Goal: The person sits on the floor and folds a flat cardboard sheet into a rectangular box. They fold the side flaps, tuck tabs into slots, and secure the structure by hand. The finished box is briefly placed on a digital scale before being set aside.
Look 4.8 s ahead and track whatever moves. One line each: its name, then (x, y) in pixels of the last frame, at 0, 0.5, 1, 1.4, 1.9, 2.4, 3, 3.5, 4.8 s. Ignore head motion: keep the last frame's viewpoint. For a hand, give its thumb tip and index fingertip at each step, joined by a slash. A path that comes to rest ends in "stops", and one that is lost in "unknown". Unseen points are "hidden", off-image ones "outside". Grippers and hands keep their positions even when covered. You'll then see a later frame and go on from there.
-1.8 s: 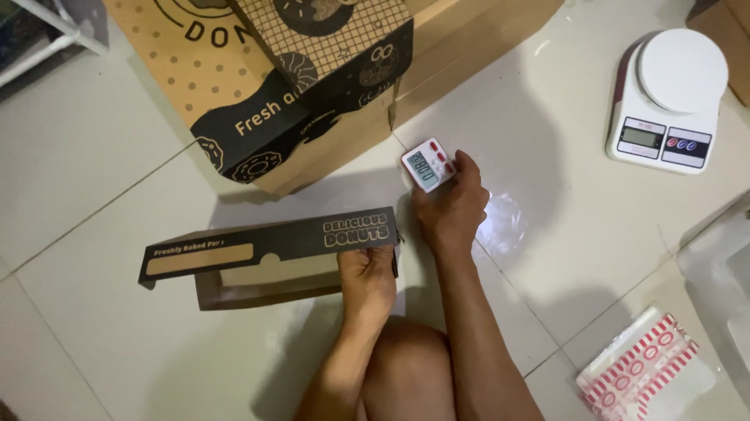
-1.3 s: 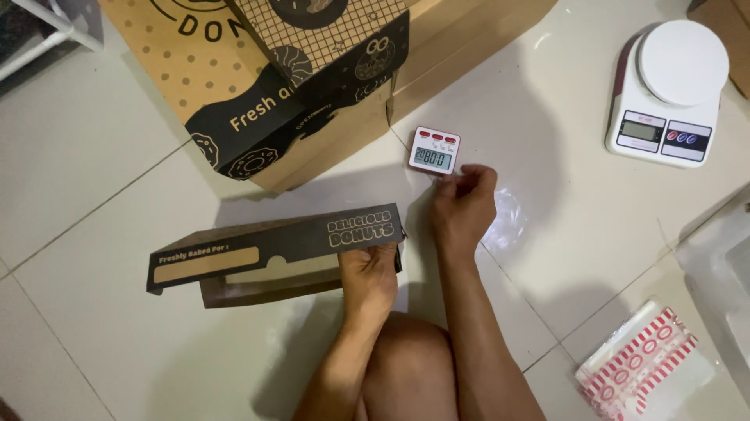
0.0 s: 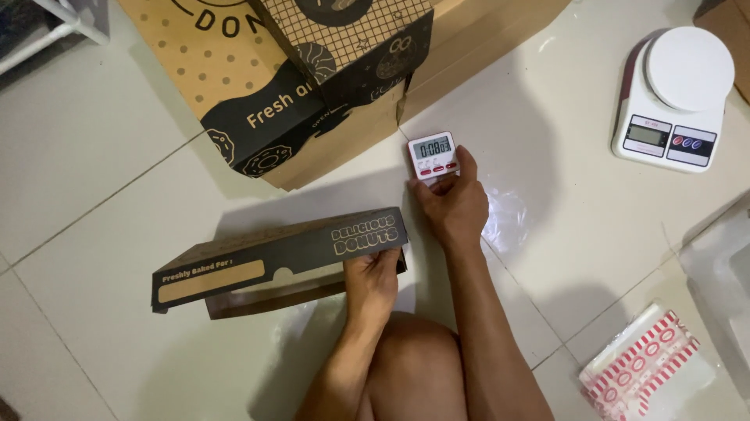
brown and black donut box: (281, 260) (294, 246) (341, 254) outside outside outside outside outside outside
left hand: (395, 241)/(391, 224) (396, 241)/(394, 215) (381, 308)/(397, 284) outside outside outside outside outside outside
right hand: (417, 183)/(461, 152) (378, 222)/(414, 180) (373, 265)/(334, 223) (231, 399)/(149, 372) (138, 387)/(95, 378) outside outside outside outside

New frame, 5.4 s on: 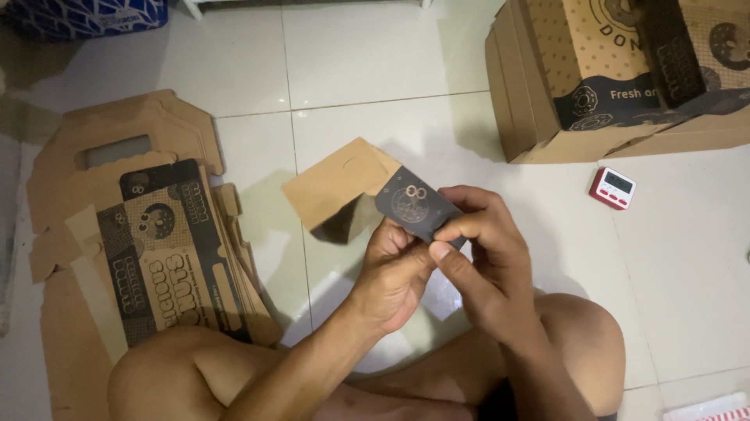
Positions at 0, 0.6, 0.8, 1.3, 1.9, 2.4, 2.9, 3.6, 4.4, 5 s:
brown and black donut box: (377, 193) (411, 218) (422, 228) (440, 249) (446, 248) (449, 240) (444, 240) (424, 228) (398, 171) (444, 250)
left hand: (442, 242)/(437, 213) (401, 217)/(435, 220) (401, 218)/(431, 200) (496, 300)/(480, 275) (474, 269)/(489, 241) (469, 256)/(465, 255) (464, 254)/(459, 244) (431, 234)/(442, 202) (436, 252)/(415, 167) (426, 259)/(393, 149)
right hand: (439, 246)/(438, 241) (459, 249)/(486, 243) (471, 258)/(483, 247) (460, 275)/(476, 241) (474, 269)/(488, 238) (504, 220)/(491, 235) (496, 230)/(484, 234) (465, 280)/(447, 207) (450, 222)/(498, 164) (517, 194)/(527, 166)

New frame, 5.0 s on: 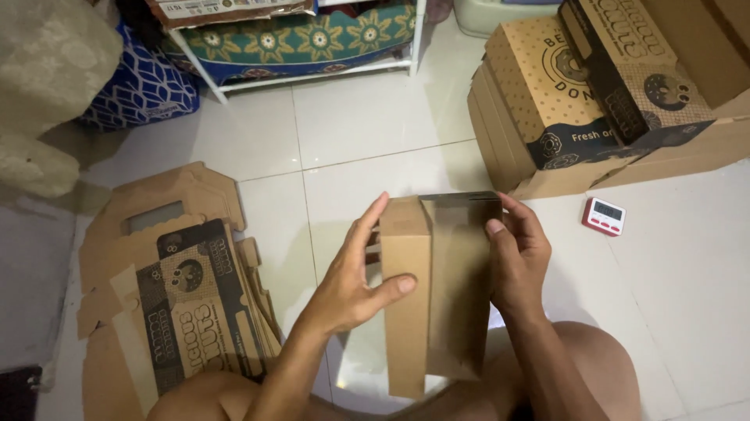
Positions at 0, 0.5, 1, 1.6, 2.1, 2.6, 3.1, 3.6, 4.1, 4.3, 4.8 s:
brown and black donut box: (436, 281) (390, 262) (331, 241) (325, 232) (326, 227) (347, 232) (368, 230) (332, 246) (340, 237) (369, 238) (396, 238)
left hand: (413, 287)/(382, 196) (396, 251)/(345, 191) (221, 208)/(232, 197) (205, 195)/(240, 182) (205, 207)/(232, 183) (236, 213)/(246, 188) (265, 205)/(273, 179) (239, 208)/(243, 219) (223, 209)/(248, 197) (234, 217)/(259, 184) (313, 247)/(305, 190)
right hand: (500, 226)/(507, 201) (406, 283)/(431, 224) (413, 291)/(407, 231) (420, 284)/(421, 208) (416, 300)/(420, 221) (453, 261)/(465, 200) (480, 281)/(477, 197) (427, 303)/(412, 236) (408, 295)/(414, 228) (442, 291)/(448, 218) (461, 277)/(466, 225)

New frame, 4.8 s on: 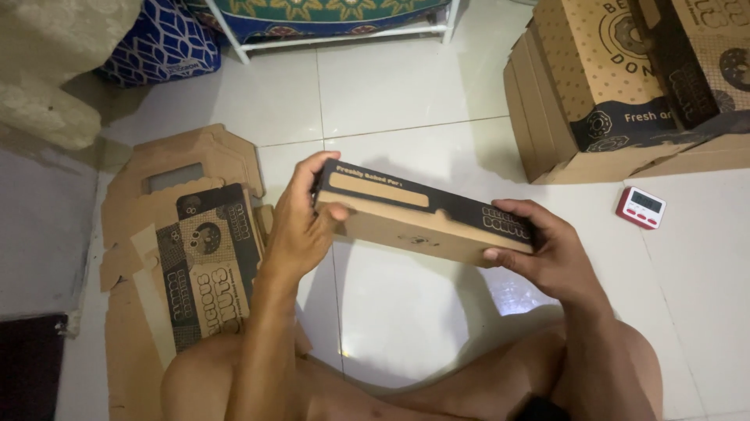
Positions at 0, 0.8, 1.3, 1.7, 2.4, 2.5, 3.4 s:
brown and black donut box: (424, 216) (368, 191) (439, 143) (598, 50) (667, 29) stops
left hand: (340, 219)/(332, 159) (329, 193)/(387, 175) (472, 205)/(428, 159) (600, 84)/(522, 75) (648, 47)/(583, 36) (634, 56)/(581, 35) (641, 54)/(594, 37)
right hand: (488, 261)/(498, 208) (406, 308)/(422, 254) (457, 238)/(481, 200) (574, 165)/(643, 108) (686, 132)/outside (690, 129)/(749, 102) (705, 91)/(710, 77)

